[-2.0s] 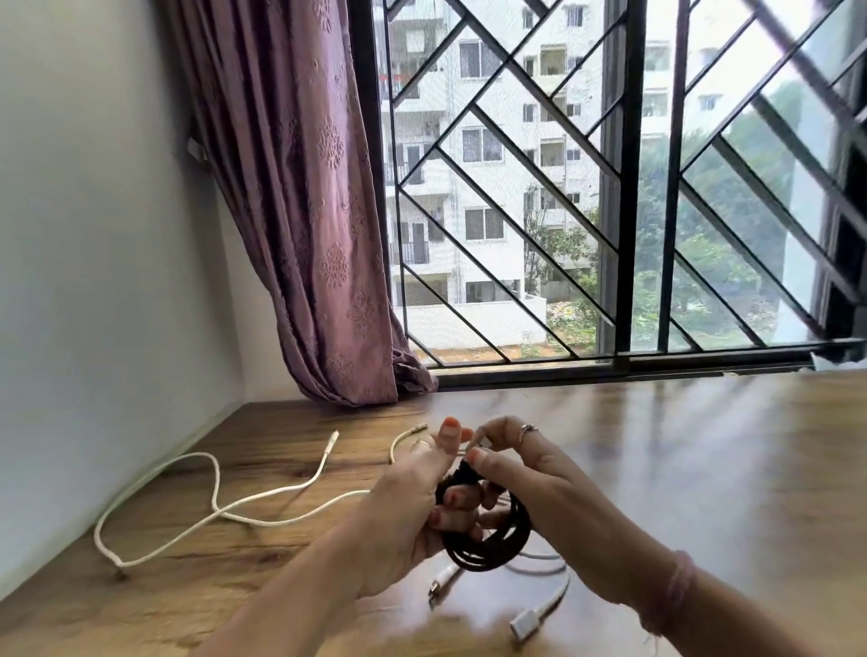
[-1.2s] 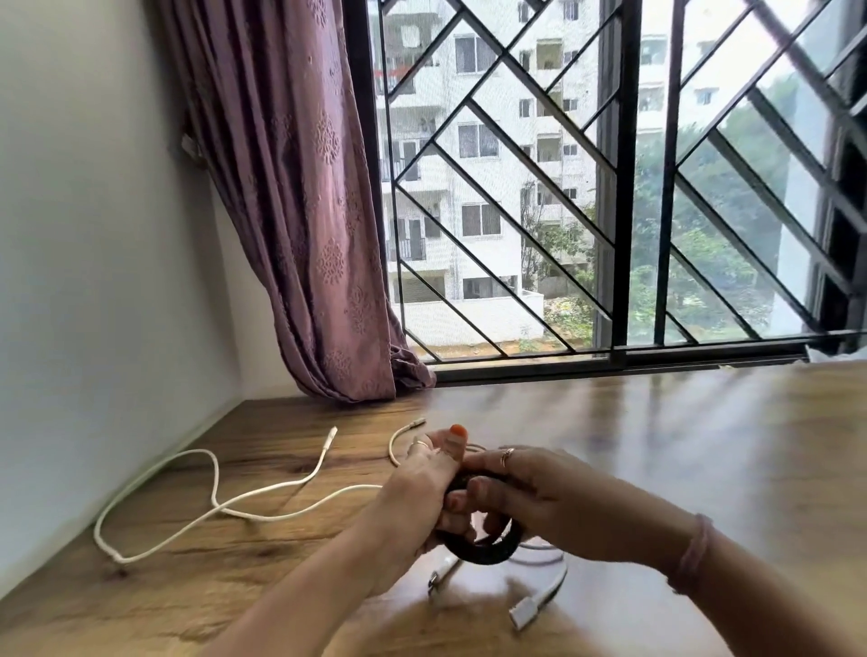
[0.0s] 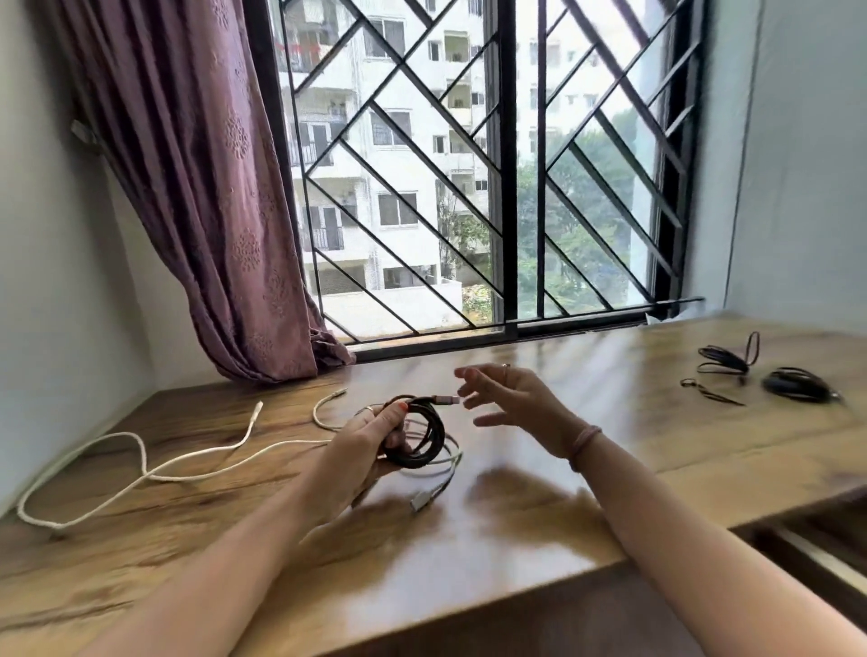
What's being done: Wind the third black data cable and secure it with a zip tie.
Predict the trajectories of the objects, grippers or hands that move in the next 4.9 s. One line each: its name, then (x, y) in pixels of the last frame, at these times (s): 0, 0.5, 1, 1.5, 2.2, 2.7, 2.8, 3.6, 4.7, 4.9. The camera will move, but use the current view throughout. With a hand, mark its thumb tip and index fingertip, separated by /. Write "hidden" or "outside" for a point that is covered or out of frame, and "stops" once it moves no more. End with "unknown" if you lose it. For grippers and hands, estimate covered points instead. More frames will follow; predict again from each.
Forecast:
black data cable: (413, 432) (427, 440) (430, 442) (429, 439) (429, 442) (422, 436) (419, 434) (376, 403) (390, 421) (392, 425)
black zip tie: (695, 386) (695, 386) (684, 384) (685, 376) (701, 381) (650, 356) (605, 363) hidden (368, 370) (372, 370)
left hand: (405, 403)/(400, 426) (421, 411)/(413, 437) (423, 416)/(418, 439) (421, 410)/(419, 433) (423, 417)/(418, 436) (417, 412)/(412, 437) (413, 409)/(408, 436) (365, 374)/(366, 400) (380, 384)/(389, 402) (382, 383)/(389, 392)
right hand: (467, 377)/(455, 378) (708, 403)/(702, 382) (696, 400)/(695, 399) (696, 384)/(692, 383) (715, 387)/(707, 375) (659, 375)/(654, 365) (618, 379)/(606, 367) (400, 399)/(388, 403) (390, 399)/(398, 396) (393, 403)/(399, 396)

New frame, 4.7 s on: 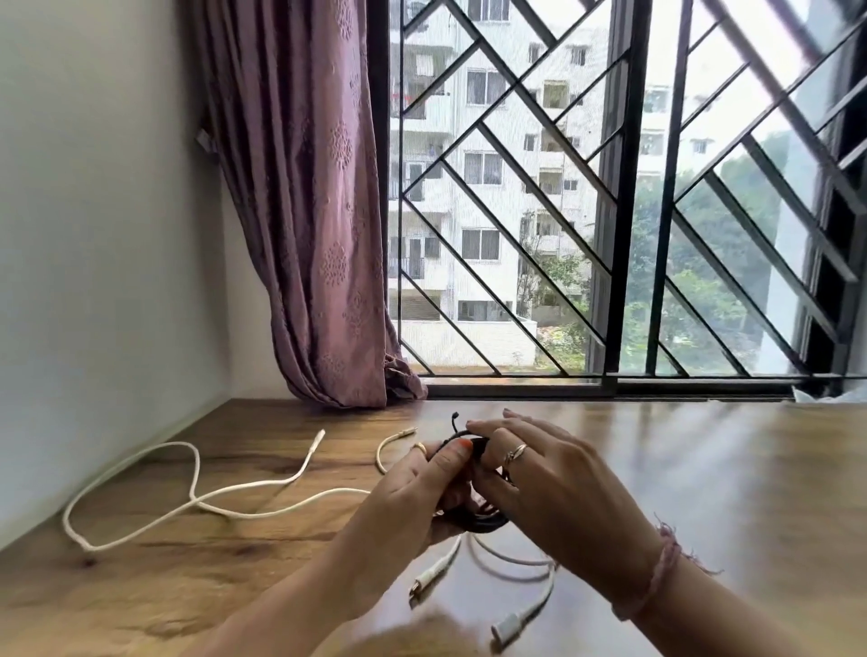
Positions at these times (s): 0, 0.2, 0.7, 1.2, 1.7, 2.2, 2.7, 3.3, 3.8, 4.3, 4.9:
black zip tie: (455, 425) (459, 425) (463, 429) (463, 429) (469, 428) (468, 435) (470, 436) (476, 442) (488, 458) (493, 469) (499, 479)
left hand: (469, 446)/(475, 470) (471, 445)/(474, 454) (465, 450)/(467, 444) (460, 441)/(460, 445) (462, 446)/(463, 440) (462, 452)/(466, 441) (469, 445)/(468, 445) (473, 463)/(477, 454) (498, 490)/(492, 464) (499, 494)/(494, 466) (502, 504)/(497, 479)
right hand: (476, 464)/(488, 463) (478, 469)/(489, 464) (478, 466)/(488, 467) (479, 435)/(467, 433) (480, 440)/(481, 424) (475, 459)/(474, 448) (475, 458)/(475, 445) (478, 452)/(473, 447) (486, 445)/(473, 451) (499, 469)/(474, 461) (500, 484)/(478, 479)

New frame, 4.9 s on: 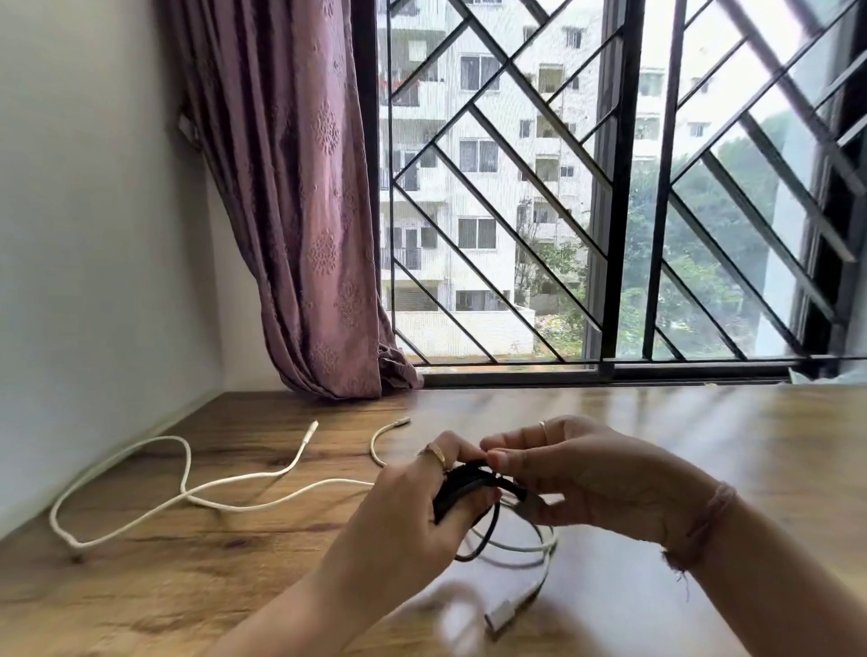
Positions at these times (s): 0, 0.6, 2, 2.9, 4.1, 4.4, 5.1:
black data cable: (467, 499) (467, 510) (468, 519) (484, 542) (458, 512) (468, 483) (495, 475)
left hand: (494, 491)/(488, 467) (492, 500)/(487, 475) (495, 477)/(468, 476) (521, 508)/(484, 477) (460, 449)/(482, 471) (461, 449)/(479, 453) (479, 447)/(465, 428)
right hand: (492, 472)/(470, 467) (495, 466)/(477, 467) (482, 420)/(482, 428) (474, 435)/(477, 450) (459, 456)/(453, 448) (496, 416)/(464, 412) (481, 458)/(458, 421)

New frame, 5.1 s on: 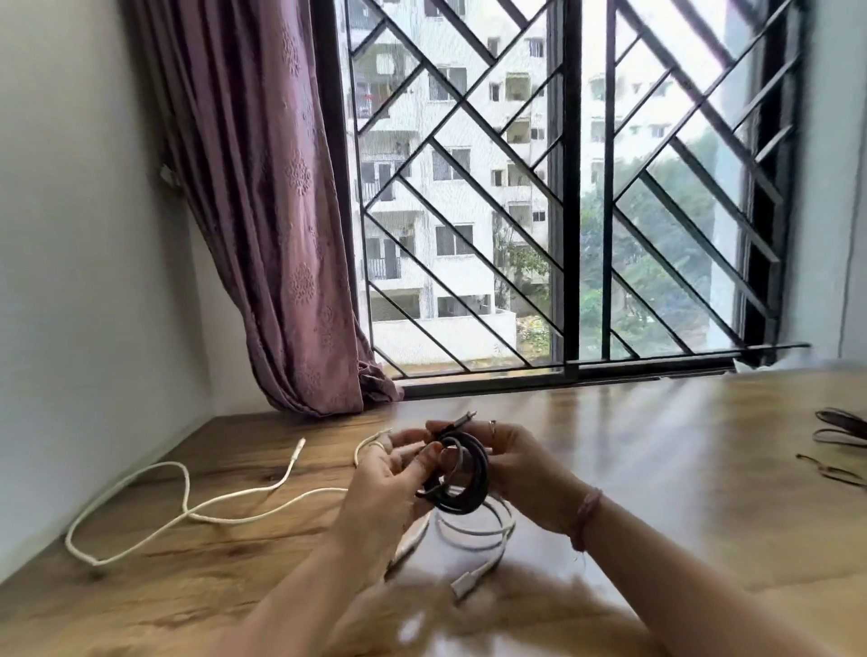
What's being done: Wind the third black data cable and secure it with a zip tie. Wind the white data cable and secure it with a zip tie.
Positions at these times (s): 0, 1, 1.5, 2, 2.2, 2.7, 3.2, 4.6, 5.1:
black data cable: (455, 471) outside outside outside outside outside hidden hidden hidden
white data cable: (477, 526) (477, 526) (477, 526) (477, 526) (477, 526) (477, 526) (465, 494) (474, 444) (492, 461)
left hand: (441, 449)/(431, 434) (596, 445)/(594, 445) (623, 460)/(622, 463) (618, 458)/(618, 463) (572, 422)/(571, 423) (399, 497)/(370, 465) (397, 478)/(402, 472) (367, 393)/(379, 410) (318, 355)/(364, 326)
right hand: (443, 458)/(424, 428) outside outside outside outside (576, 490)/(571, 474) (472, 473)/(474, 466) (546, 327)/(529, 323) (489, 428)/(494, 436)

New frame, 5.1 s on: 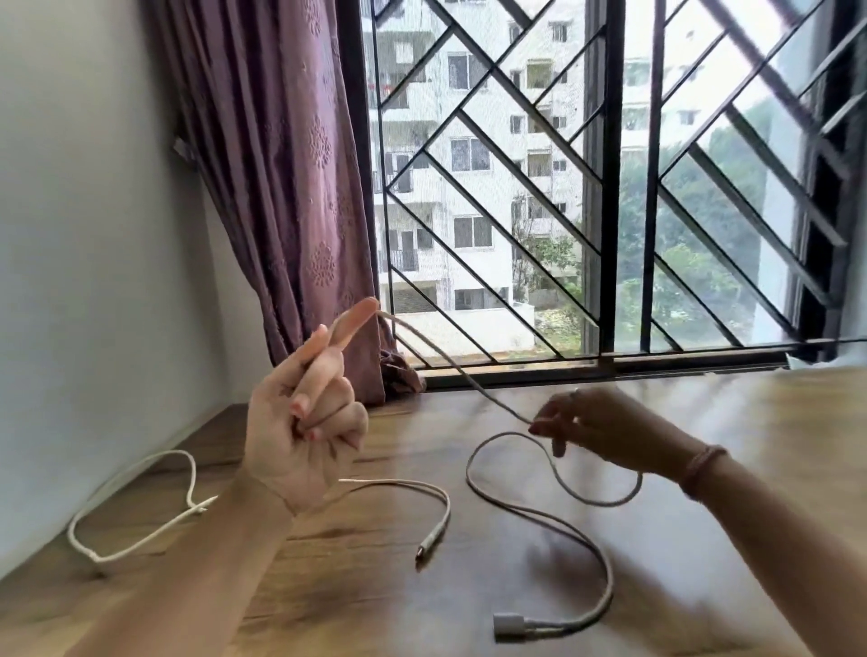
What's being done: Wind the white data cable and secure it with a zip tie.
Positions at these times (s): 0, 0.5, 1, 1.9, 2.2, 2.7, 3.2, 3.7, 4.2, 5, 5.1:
white data cable: (555, 467) (402, 546) (514, 495) (548, 389) (466, 422) (407, 465) (502, 439) (486, 446) (416, 420) (355, 420) (382, 419)
left hand: (340, 336)/(393, 305) (345, 368)/(374, 333) (437, 403)/(479, 427) (442, 385)/(496, 410) (350, 331)/(415, 333) (381, 356)/(423, 364) (474, 415)/(527, 469) (451, 410)/(517, 445) (380, 361)/(441, 356) (341, 355)/(385, 345) (365, 355)/(414, 344)
right hand: (532, 424)/(535, 434) (425, 548)/(385, 533) (495, 408)/(470, 406) (566, 410)/(571, 369) (474, 488)/(460, 426) (411, 554)/(394, 497) (489, 449)/(516, 424) (507, 517)/(536, 509) (530, 577)/(465, 522) (495, 470)/(477, 456) (484, 441)/(459, 419)

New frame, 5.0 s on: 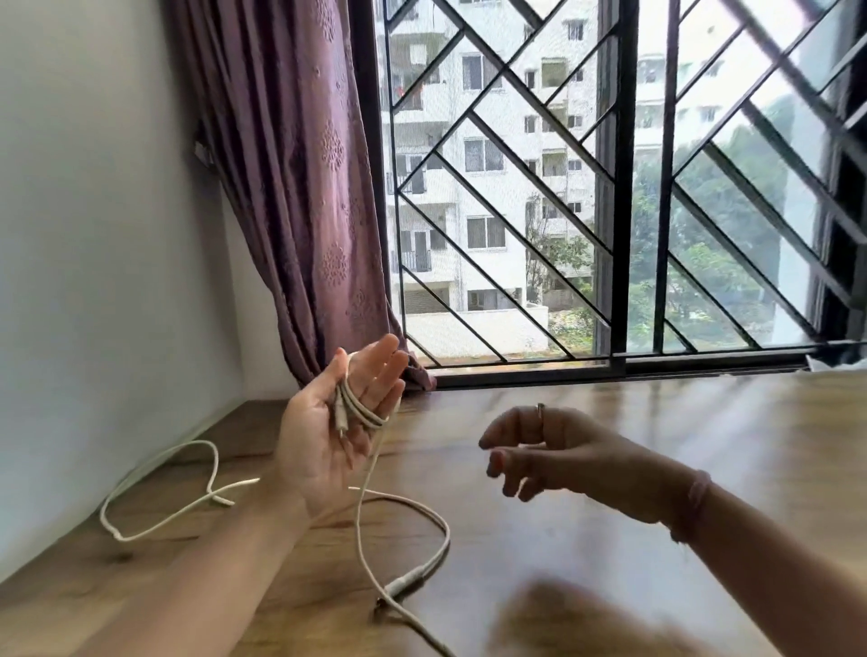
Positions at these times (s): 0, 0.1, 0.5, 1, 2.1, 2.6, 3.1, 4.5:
white data cable: (363, 413) (388, 412) (426, 433) (407, 419) (458, 434) (466, 436) (426, 452) (427, 439)
left hand: (351, 351)/(393, 342) (373, 351)/(421, 341) (422, 365)/(468, 367) (380, 353)/(443, 345) (474, 415)/(487, 409) (455, 381)/(526, 425) (429, 371)/(452, 403) (420, 372)/(473, 406)
right hand: (499, 465)/(483, 451) (489, 436)/(465, 415) (458, 467)/(440, 446) (441, 490)/(407, 467) (495, 441)/(460, 469) (500, 393)/(486, 407) (437, 533)/(433, 540) (459, 513)/(434, 489)

